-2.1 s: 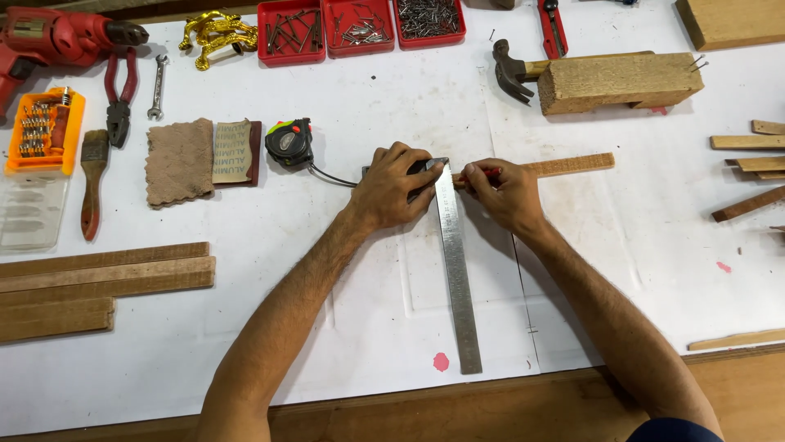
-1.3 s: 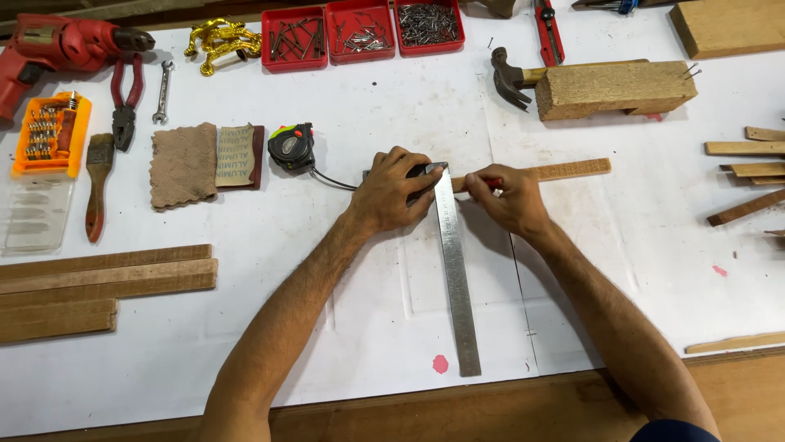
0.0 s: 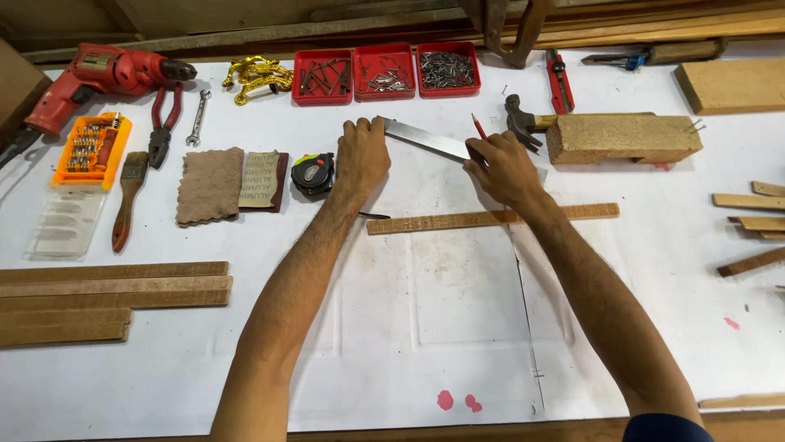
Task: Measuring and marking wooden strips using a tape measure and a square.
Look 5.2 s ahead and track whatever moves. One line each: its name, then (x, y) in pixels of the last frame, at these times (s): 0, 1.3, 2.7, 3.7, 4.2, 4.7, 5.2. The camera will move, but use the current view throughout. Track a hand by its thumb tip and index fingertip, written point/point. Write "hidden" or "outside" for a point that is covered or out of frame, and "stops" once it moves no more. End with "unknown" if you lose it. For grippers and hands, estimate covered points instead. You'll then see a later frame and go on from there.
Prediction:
metal try square: (415, 138) (433, 129) stops
red pencil: (481, 130) (177, 227) (120, 214) (370, 188) (542, 188) (562, 188) (659, 175)
thin wooden strip: (493, 219) (493, 219) (493, 219) (493, 219) (493, 219) (493, 219) (485, 203)
thin wooden strip: (104, 273) (104, 273) (50, 243) (315, 229) (486, 219) (507, 214) (505, 212)
left hand: (375, 145)/(375, 122) (126, 257)/(124, 247) (104, 247)/(104, 229) (314, 239)/(315, 221) (484, 231)/(490, 211) (506, 227)/(511, 207) (516, 220)/(514, 206)
right hand: (465, 166)/(468, 146) (194, 261)/(182, 242) (130, 260)/(127, 232) (374, 229)/(366, 210) (535, 228)/(535, 204) (552, 222)/(553, 199) (637, 195)/(638, 179)

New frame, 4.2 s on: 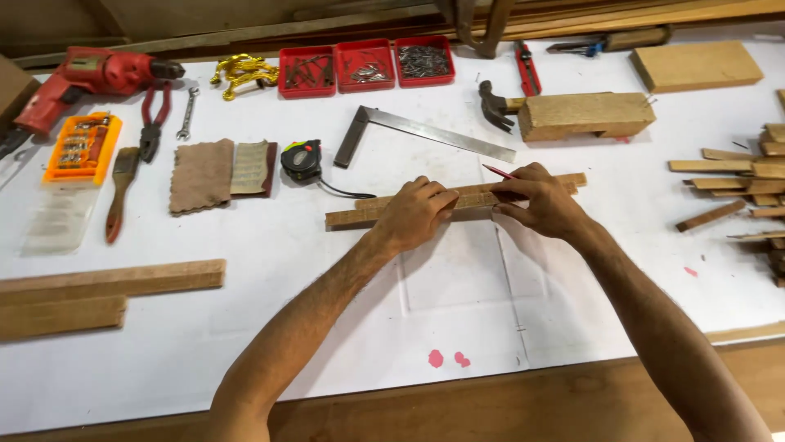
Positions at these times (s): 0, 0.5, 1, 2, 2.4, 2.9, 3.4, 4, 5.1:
red pencil: (500, 173) (519, 173) (604, 158) (614, 149) (620, 148) (616, 149) (602, 151) (481, 168) (478, 176)
thin wooden strip: (473, 192) (473, 192) (452, 199) (454, 199) (455, 194) (455, 194) (467, 189) (474, 190) (480, 191)
thin wooden strip: (451, 205) (470, 199) (470, 200) (475, 196) (475, 193) (474, 193) (482, 191) (477, 194) (476, 197)
left hand: (451, 216)/(455, 197) (471, 211)/(474, 193) (480, 205)/(477, 193) (482, 202)/(483, 188) (481, 199)/(482, 184) (481, 201)/(482, 187) (477, 196)/(482, 172) (417, 215)/(420, 189) (358, 195)/(352, 187)
right hand: (497, 211)/(495, 189) (512, 205)/(511, 184) (587, 177)/(587, 163) (590, 176)/(595, 156) (593, 177)/(601, 150) (588, 181)/(597, 153) (583, 176)/(585, 156) (473, 197)/(471, 182) (470, 203)/(471, 189)

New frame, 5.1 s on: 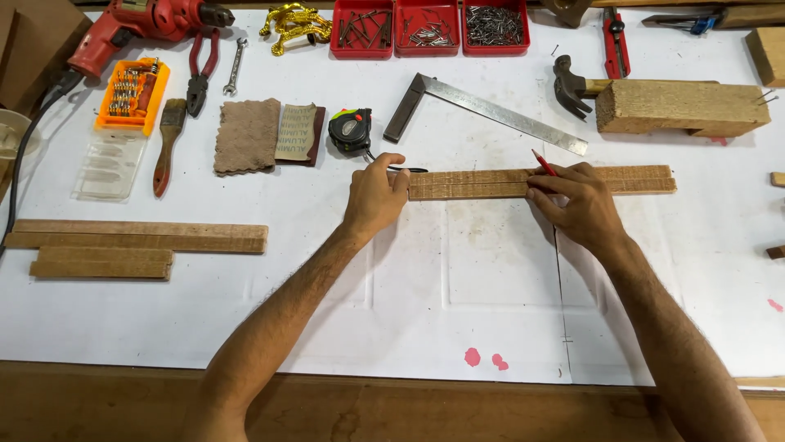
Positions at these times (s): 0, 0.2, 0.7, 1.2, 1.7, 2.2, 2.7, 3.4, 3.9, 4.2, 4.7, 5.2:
metal try square: (472, 104) (472, 104) (472, 104) (472, 104) (472, 104) (472, 104) (472, 104) (472, 104) (472, 104) (472, 104) (468, 103) (470, 88)
red pencil: (545, 165) (544, 166) (545, 167) (546, 167) (698, 148) (699, 185) (703, 177) (704, 162) (707, 161) (684, 142) (533, 127) (523, 139)
left hand: (406, 173)/(401, 162) (407, 172)/(404, 167) (404, 170)/(405, 168) (472, 205)/(472, 180) (492, 194)/(490, 188) (494, 195)/(491, 186) (499, 201)/(492, 189) (497, 199)/(485, 186) (493, 198)/(483, 190) (482, 167)/(475, 147) (426, 120)/(402, 93) (415, 95)/(397, 85)
right hand: (530, 195)/(533, 179) (530, 197)/(533, 180) (530, 197)/(533, 182) (530, 196)/(534, 182) (665, 170)/(668, 158) (676, 183)/(683, 173) (677, 179)/(682, 173) (678, 176)/(676, 168) (679, 179)/(678, 170) (654, 168)/(653, 154) (513, 164)/(517, 145) (514, 166)/(514, 152)

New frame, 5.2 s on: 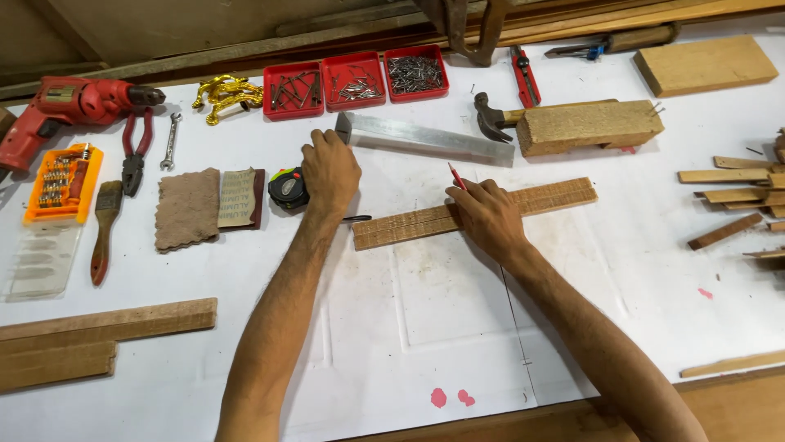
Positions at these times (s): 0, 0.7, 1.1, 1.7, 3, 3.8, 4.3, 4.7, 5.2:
metal try square: (402, 134) (542, 214) (612, 246) (619, 244) stops
red pencil: (457, 178) (564, 186) (642, 223) (600, 186) (432, 202) (544, 178) (629, 163) (612, 172) (601, 176)
black and green tape measure: (290, 188) (290, 188) (290, 188) (290, 188) (303, 199) (508, 187) (477, 200) stops
left hand: (350, 149)/(332, 141) (488, 209)/(474, 188) (519, 224)/(505, 192) (507, 226)/(498, 197) (343, 207)/(311, 168) (509, 208)/(525, 167) (507, 216)/(517, 189) (507, 219)/(520, 194) (490, 218)/(498, 206)
right hand: (454, 204)/(451, 190) (535, 224)/(550, 197) (629, 262)/(631, 237) (588, 203)/(588, 196) (422, 206)/(420, 200) (533, 178)/(531, 202) (610, 168)/(608, 182) (591, 181)/(599, 190) (581, 186)/(592, 189)

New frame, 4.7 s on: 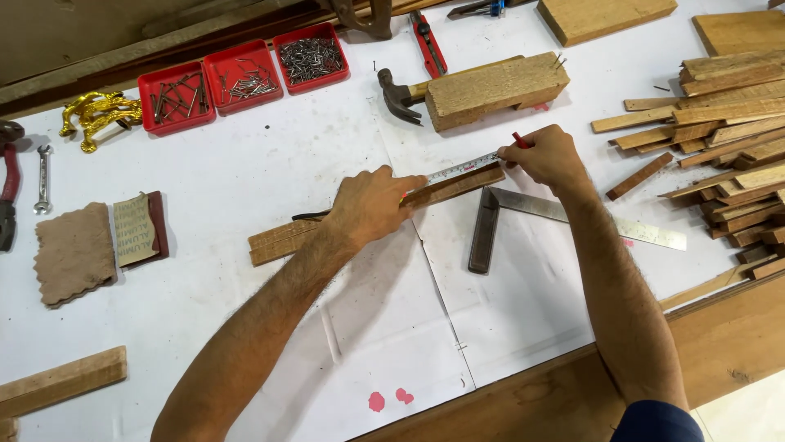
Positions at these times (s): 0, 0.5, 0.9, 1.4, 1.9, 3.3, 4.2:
red pencil: (520, 141) (512, 145) (514, 146) (519, 149) (527, 130) (443, 161) (433, 171)
left hand: (414, 213)/(425, 183) (401, 212)/(409, 198) (398, 212)/(403, 200) (399, 210)/(402, 201) (400, 214)/(397, 204) (402, 202)/(402, 198) (402, 217)/(394, 191)
right hand: (501, 154)/(511, 161) (495, 159)/(507, 160) (496, 156)/(507, 157) (500, 168)/(507, 163) (507, 128)/(512, 136) (420, 173)/(425, 173) (416, 182)/(417, 177)

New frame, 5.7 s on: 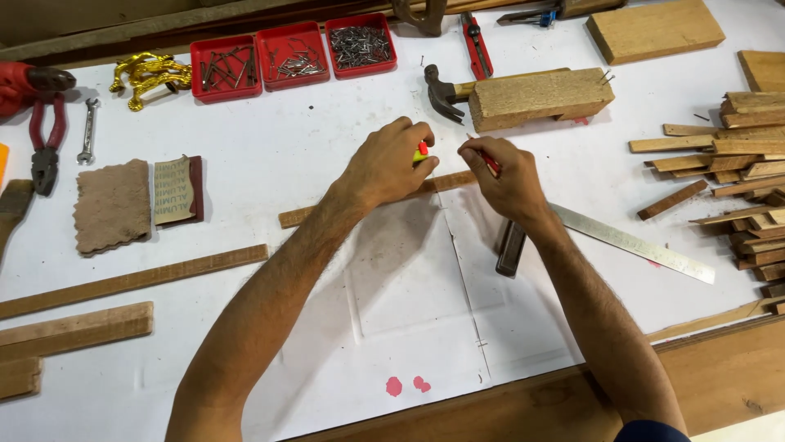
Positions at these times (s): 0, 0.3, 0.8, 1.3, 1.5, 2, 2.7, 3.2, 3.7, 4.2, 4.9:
red pencil: (487, 160) (421, 178) (302, 198) (272, 225) (357, 206) (510, 168) (542, 158) (538, 157) (541, 158) (541, 157) (582, 192)
thin wooden strip: (129, 282) (129, 282) (129, 282) (155, 286) (232, 269) (371, 219) (394, 207) stops
black and green tape measure: (415, 153) (337, 156) (302, 166) (292, 162) stops
left hand: (437, 165)/(426, 147) (351, 163)/(346, 153) (277, 195)/(272, 171) (212, 284)/(215, 265) (291, 259)/(293, 243) (438, 204)/(434, 195) (473, 195)/(470, 184) (477, 196)/(474, 183) (481, 196)/(477, 182) (481, 197)/(476, 185) (528, 241)/(512, 216)
right hand: (465, 154)/(465, 149) (403, 181)/(401, 171) (298, 229)/(295, 213) (280, 257)/(274, 236) (356, 238)/(356, 222) (494, 198)/(494, 182) (526, 172)/(524, 164) (525, 177)/(525, 163) (528, 176)/(526, 163) (528, 177)/(527, 165) (558, 227)/(566, 210)

